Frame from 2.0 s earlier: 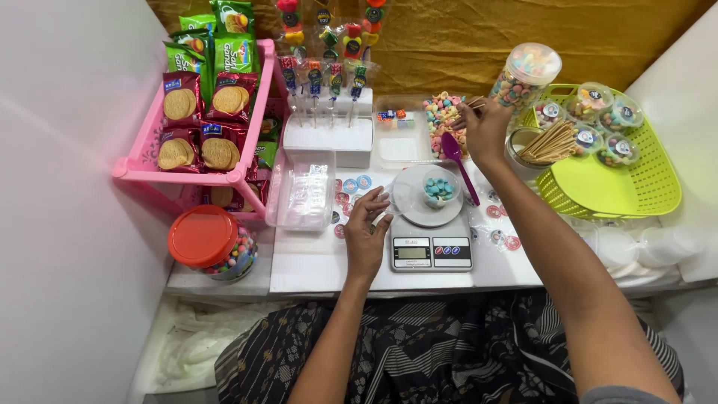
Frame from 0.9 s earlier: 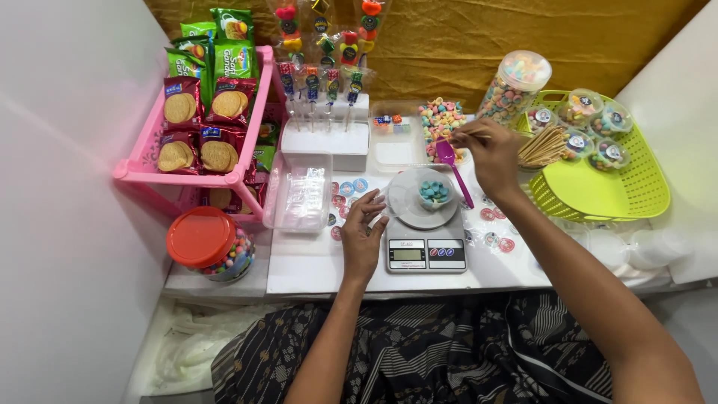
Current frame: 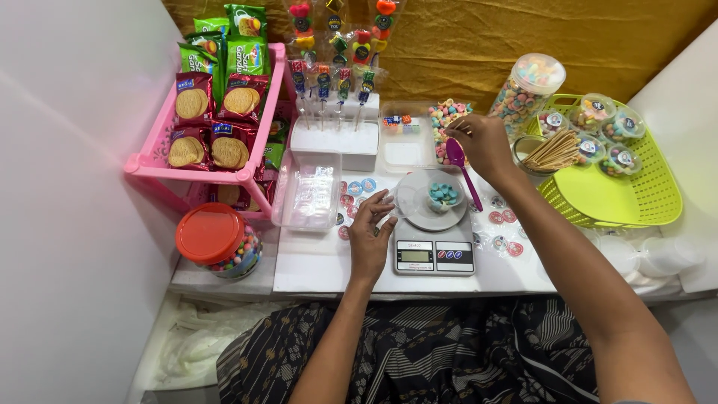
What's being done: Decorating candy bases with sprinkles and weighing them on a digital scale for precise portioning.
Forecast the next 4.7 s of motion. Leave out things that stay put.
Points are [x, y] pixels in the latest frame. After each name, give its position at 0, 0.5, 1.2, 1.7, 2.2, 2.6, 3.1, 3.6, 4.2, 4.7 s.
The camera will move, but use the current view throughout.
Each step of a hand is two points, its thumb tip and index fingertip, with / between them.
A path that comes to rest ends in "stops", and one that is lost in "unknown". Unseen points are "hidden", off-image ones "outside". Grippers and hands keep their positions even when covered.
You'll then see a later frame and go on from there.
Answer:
pair of wooden skewers: [453, 129] [456, 137] [480, 123] [504, 137] [507, 147] [477, 112] [458, 132] [468, 135] [492, 181] [489, 113]
right hand: [450, 133]/[449, 129] [453, 143]/[448, 137] [475, 124]/[472, 120] [500, 135]/[499, 130] [497, 143]/[498, 141] [467, 110]/[468, 113] [450, 133]/[451, 133] [464, 133]/[462, 135] [491, 176]/[488, 178] [484, 106]/[485, 108]

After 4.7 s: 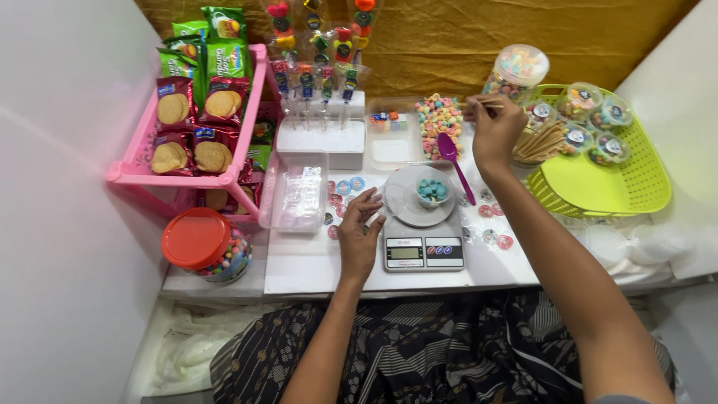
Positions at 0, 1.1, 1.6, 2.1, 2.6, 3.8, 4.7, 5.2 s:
pair of wooden skewers: [473, 104] [459, 90] [457, 98] [482, 163] [475, 179] [470, 187] [463, 190] [472, 188]
right hand: [468, 98]/[470, 100] [458, 87]/[458, 89] [459, 90]/[455, 94] [481, 155]/[478, 162] [481, 174]/[476, 175] [468, 180]/[463, 185] [457, 187]/[454, 190] [466, 182]/[465, 189]

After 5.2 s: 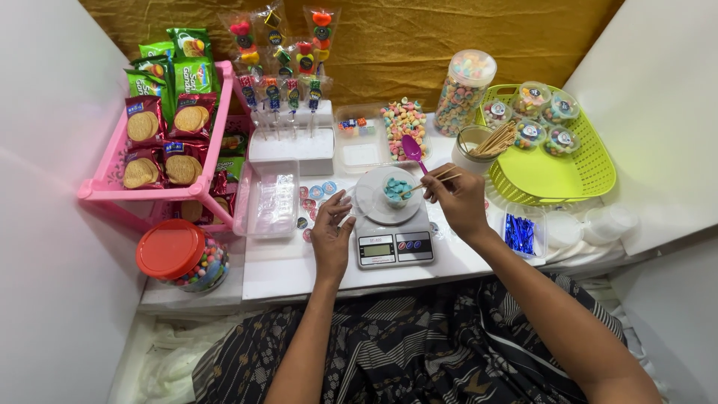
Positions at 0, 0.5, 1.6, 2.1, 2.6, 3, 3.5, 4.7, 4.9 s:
pair of wooden skewers: [430, 182] [431, 180] [426, 187] [429, 181] [425, 183] [433, 164] [438, 157] hidden hidden
purple plastic spoon: [418, 160] [418, 160] [418, 160] [418, 160] [418, 160] [418, 160] [418, 160] [417, 149] [448, 113]
right hand: [424, 176]/[423, 183] [428, 173]/[426, 181] [419, 180]/[418, 188] [424, 174]/[422, 180] [418, 176]/[416, 183] [438, 158]/[432, 162] [441, 151]/[432, 156] [432, 171]/[437, 171] [453, 144]/[452, 145]

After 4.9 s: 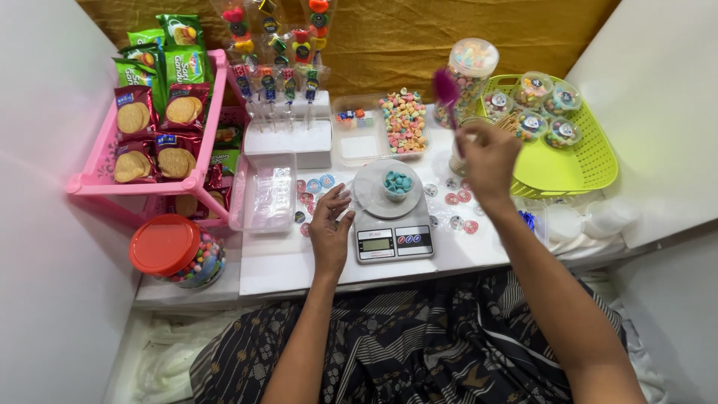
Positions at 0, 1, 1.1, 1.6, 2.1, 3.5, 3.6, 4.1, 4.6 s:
pair of wooden skewers: hidden [556, 122] [556, 117] [457, 142] [424, 152] [436, 146] [436, 147] [443, 152] [440, 171]
purple plastic spoon: [450, 103] [491, 121] stops
right hand: [455, 136]/[453, 137] [571, 102]/[543, 109] [572, 91]/[540, 108] [451, 141]/[447, 136] [425, 148]/[420, 146] [434, 162]/[430, 152] [435, 163]/[431, 153] [450, 167]/[443, 157] [451, 178]/[435, 169]

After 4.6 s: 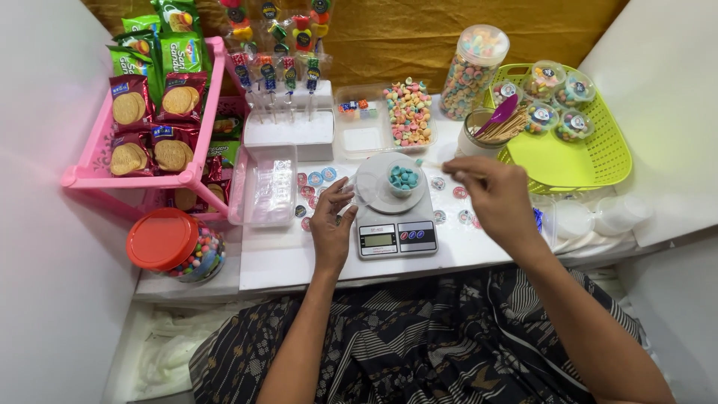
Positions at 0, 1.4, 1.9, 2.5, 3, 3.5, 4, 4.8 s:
pair of wooden skewers: [447, 167] [426, 91] [423, 94] [433, 135] [429, 176] [429, 98] [425, 90] [424, 91]
right hand: [459, 174]/[442, 165] [429, 103]/[422, 94] [430, 97]/[422, 87] [447, 136]/[434, 124] [449, 181]/[428, 172] [443, 101]/[428, 92] [429, 86]/[422, 88] [423, 92]/[419, 95]

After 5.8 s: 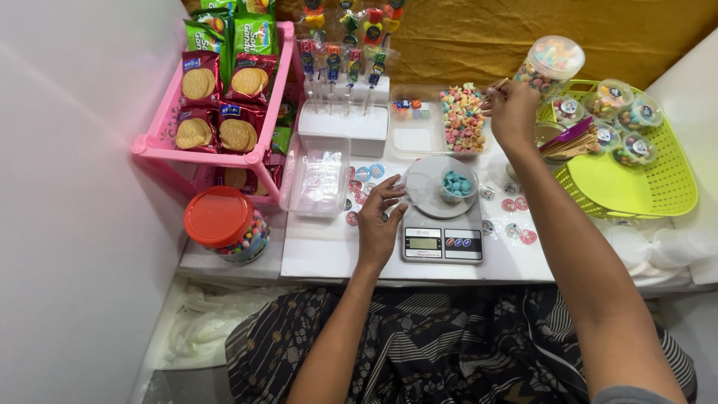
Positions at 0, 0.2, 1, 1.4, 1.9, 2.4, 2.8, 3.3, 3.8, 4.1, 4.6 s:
pair of wooden skewers: [491, 91] [490, 94] [485, 94] [484, 96] [487, 102] [487, 100] [483, 99] [490, 97] [505, 130] [502, 179] [497, 106]
right hand: [493, 89]/[482, 91] [492, 91]/[482, 92] [486, 89]/[479, 95] [482, 93]/[476, 98] [487, 94]/[480, 102] [487, 94]/[480, 98] [486, 95]/[475, 100] [494, 92]/[487, 97] [513, 117]/[500, 122] [508, 172]/[493, 176] [497, 101]/[487, 104]

